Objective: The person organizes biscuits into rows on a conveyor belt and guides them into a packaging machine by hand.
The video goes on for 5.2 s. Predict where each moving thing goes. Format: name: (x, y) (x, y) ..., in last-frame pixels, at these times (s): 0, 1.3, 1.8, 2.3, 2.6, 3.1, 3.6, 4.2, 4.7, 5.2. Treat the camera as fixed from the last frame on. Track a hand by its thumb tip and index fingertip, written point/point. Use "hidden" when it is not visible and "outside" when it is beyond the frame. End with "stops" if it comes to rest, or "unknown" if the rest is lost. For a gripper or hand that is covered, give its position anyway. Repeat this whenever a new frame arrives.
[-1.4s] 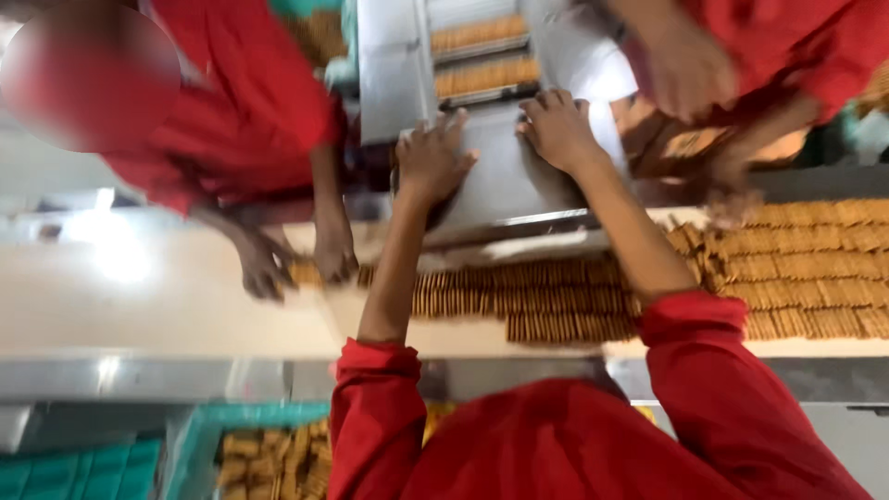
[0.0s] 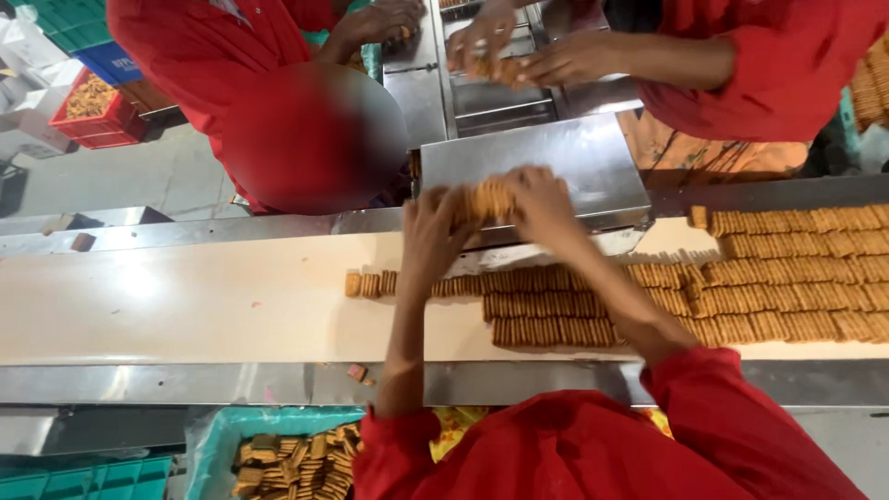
stack of biscuits: (535, 332) (508, 321) (488, 335) (528, 160) (525, 118) hidden hidden hidden hidden hidden
stack of biscuits: hidden (508, 300) (508, 300) (508, 300) (508, 300) (508, 300) (457, 290) (431, 315) (494, 126) (489, 98)
left hand: (472, 226)/(463, 189) (461, 353)/(457, 322) (475, 359)/(463, 321) (510, 186)/(498, 147) (502, 124)/(492, 95) (417, 295)/(400, 269) (431, 314)/(420, 278) (408, 341)/(400, 310) (481, 153)/(477, 116) (449, 173)/(430, 139)
right hand: (501, 223)/(491, 183) (552, 342)/(548, 318) (503, 365)/(501, 325) (534, 188)/(527, 148) (539, 128)/(535, 95) (534, 256)/(530, 220) (509, 304)/(499, 280) (447, 331)/(438, 297) (498, 156)/(493, 116) (529, 131)/(539, 103)

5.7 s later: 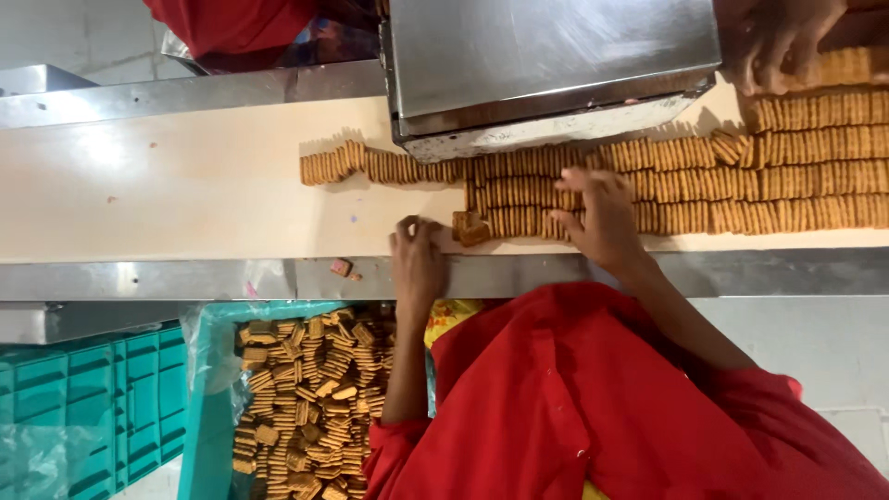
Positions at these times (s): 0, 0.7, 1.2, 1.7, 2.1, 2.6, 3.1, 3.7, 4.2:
stack of biscuits: (522, 222) (516, 231) (473, 236) (465, 228) outside outside hidden hidden hidden
stack of biscuits: hidden hidden hidden hidden (456, 194) (456, 194) (456, 194) (448, 197) (429, 217)
left hand: (426, 243)/(428, 227) (474, 253)/(451, 212) (464, 262)/(449, 217) (458, 246)/(441, 210) outside outside (373, 220)/(380, 209) (413, 210)/(397, 174) (398, 234)/(374, 184)
right hand: (550, 214)/(561, 175) (547, 254)/(556, 214) (489, 261)/(493, 217) (479, 244)/(473, 203) outside outside (491, 214)/(490, 179) (493, 187)/(481, 168) (452, 232)/(444, 182)

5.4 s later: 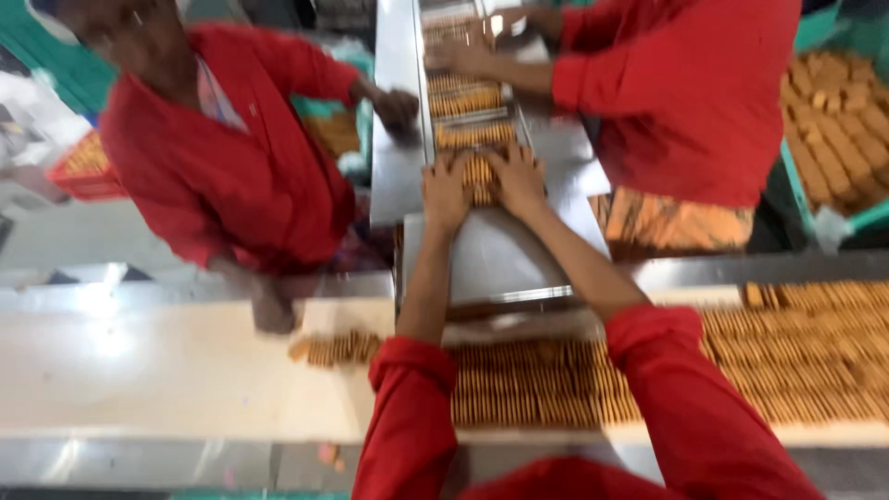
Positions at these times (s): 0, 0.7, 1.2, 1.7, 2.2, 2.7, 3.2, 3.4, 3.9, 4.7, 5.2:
left hand: (479, 184)/(470, 149) (477, 186)/(471, 152) (475, 189)/(471, 154) (472, 193)/(465, 158) (470, 193)/(464, 159) (471, 191)/(464, 158) (473, 191)/(463, 160) (471, 193)/(463, 161) (468, 193)/(461, 160) (472, 188)/(462, 156) (462, 208)/(454, 179)
right hand: (489, 185)/(484, 151) (489, 184)/(485, 149) (489, 186)/(485, 149) (486, 189)/(480, 153) (486, 189)/(479, 153) (485, 188)/(478, 153) (485, 189)/(478, 155) (485, 190)/(478, 155) (483, 190)/(476, 154) (483, 185)/(476, 150) (488, 203)/(483, 177)

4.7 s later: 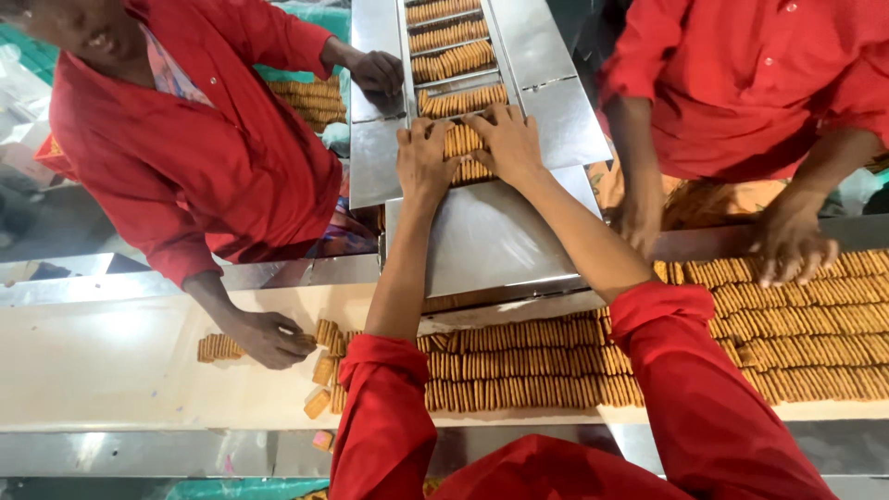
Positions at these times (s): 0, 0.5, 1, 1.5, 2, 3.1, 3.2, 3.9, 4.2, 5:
stack of biscuits: (465, 140) (462, 160) (421, 314) outside outside hidden hidden hidden hidden hidden
long row of biscuits: hidden hidden hidden hidden hidden (428, 401) (427, 404) outside hidden hidden
left hand: (462, 161)/(450, 125) (452, 182)/(443, 151) (430, 325)/(404, 299) outside outside (390, 424)/(373, 394) (383, 422)/(371, 391) outside outside (377, 408)/(356, 372)
right hand: (474, 157)/(466, 118) (481, 176)/(474, 148) (402, 380)/(374, 356) outside outside (485, 411)/(476, 386) (478, 417)/(469, 383) outside outside (467, 396)/(455, 366)

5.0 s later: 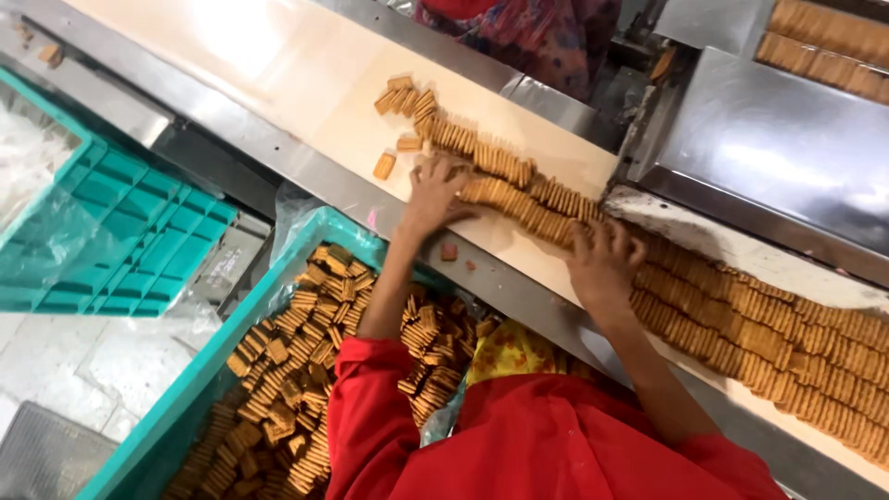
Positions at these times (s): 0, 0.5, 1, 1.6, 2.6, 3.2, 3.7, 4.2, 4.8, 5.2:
long row of biscuits: (525, 210) (538, 210) (412, 314) hidden hidden hidden hidden hidden hidden hidden
long row of biscuits: hidden hidden hidden hidden (623, 302) (603, 292) (398, 292) hidden hidden hidden
stack of biscuits: hidden hidden hidden hidden hidden hidden hidden (564, 212) (528, 217) (699, 196)
left hand: (481, 216)/(480, 172) (494, 203)/(510, 163) (406, 343)/(375, 318) (359, 397)/(329, 371) (592, 312)/(592, 266) (565, 290)/(576, 251) (372, 313)/(342, 294) (421, 271)/(401, 250) (505, 235)/(511, 184) (650, 213)/(698, 163)
right hand: (570, 258)/(577, 224) (605, 249)/(610, 234) (458, 299)/(432, 284) (388, 373)/(343, 350) (681, 345)/(693, 313) (637, 342)/(662, 298) (427, 295)/(417, 270) (490, 280)/(486, 261) (551, 248)/(553, 205) (688, 214)/(720, 176)

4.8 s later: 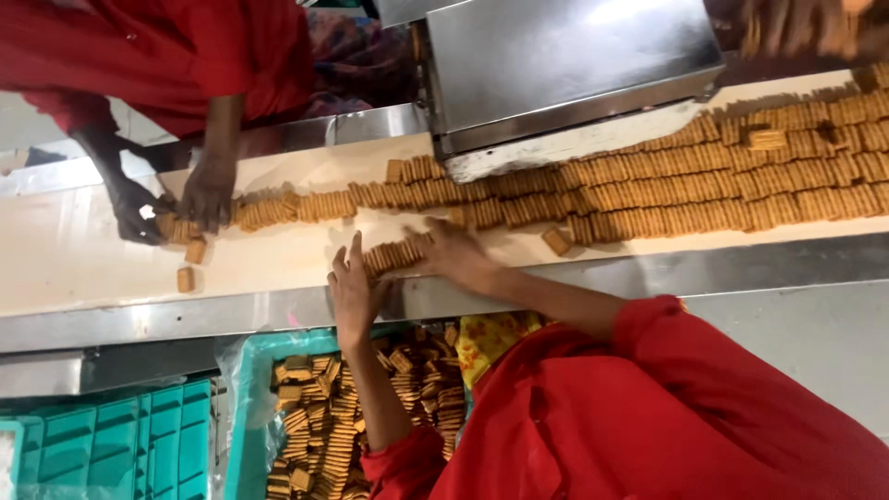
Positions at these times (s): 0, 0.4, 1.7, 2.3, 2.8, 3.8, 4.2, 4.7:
stack of biscuits: (393, 256) (454, 160) hidden hidden hidden hidden hidden hidden
stack of biscuits: hidden hidden (571, 233) (545, 251) (532, 257) hidden hidden hidden
stack of biscuits: hidden hidden hidden hidden hidden (463, 205) (427, 222) (430, 223)
left hand: (392, 280)/(364, 240) (448, 193)/(436, 140) (525, 92)/(511, 62) (510, 271)/(496, 241) (522, 274)/(510, 238) (472, 142)/(446, 100) (412, 248)/(369, 219) (413, 253)/(373, 218)
right hand: (432, 264)/(408, 232) (471, 175)/(460, 137) (603, 104)/(608, 60) (590, 254)/(582, 234) (548, 271)/(537, 229) (605, 62)/(613, 26) (475, 227)/(470, 204) (475, 230)/(460, 214)

